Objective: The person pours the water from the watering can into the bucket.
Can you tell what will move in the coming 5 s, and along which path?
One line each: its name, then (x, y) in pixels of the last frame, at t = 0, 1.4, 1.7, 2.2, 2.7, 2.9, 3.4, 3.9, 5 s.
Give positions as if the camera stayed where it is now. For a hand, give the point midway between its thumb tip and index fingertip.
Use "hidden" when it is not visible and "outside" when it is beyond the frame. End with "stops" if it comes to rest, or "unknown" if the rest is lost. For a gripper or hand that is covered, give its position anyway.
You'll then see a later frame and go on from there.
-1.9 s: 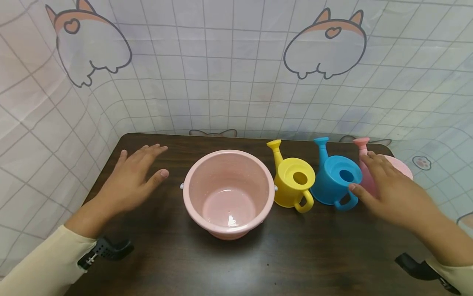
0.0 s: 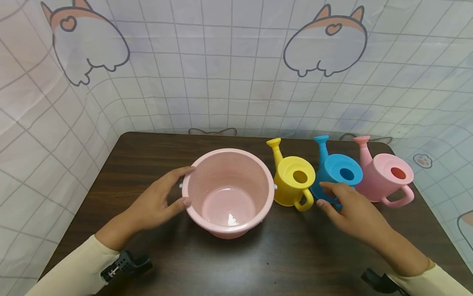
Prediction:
yellow watering can: (293, 182) (293, 181) (295, 181) (296, 182) (294, 184) (294, 185) (301, 176) (312, 169) (307, 186)
right hand: (314, 192) (300, 197) (305, 195) (308, 193) (310, 193) (311, 192) (319, 185) (332, 179) (334, 192)

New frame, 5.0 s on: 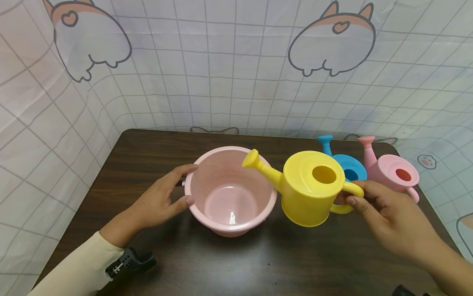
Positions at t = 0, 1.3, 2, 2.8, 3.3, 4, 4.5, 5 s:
right hand: (338, 195) (339, 181) (337, 179) (338, 178) stops

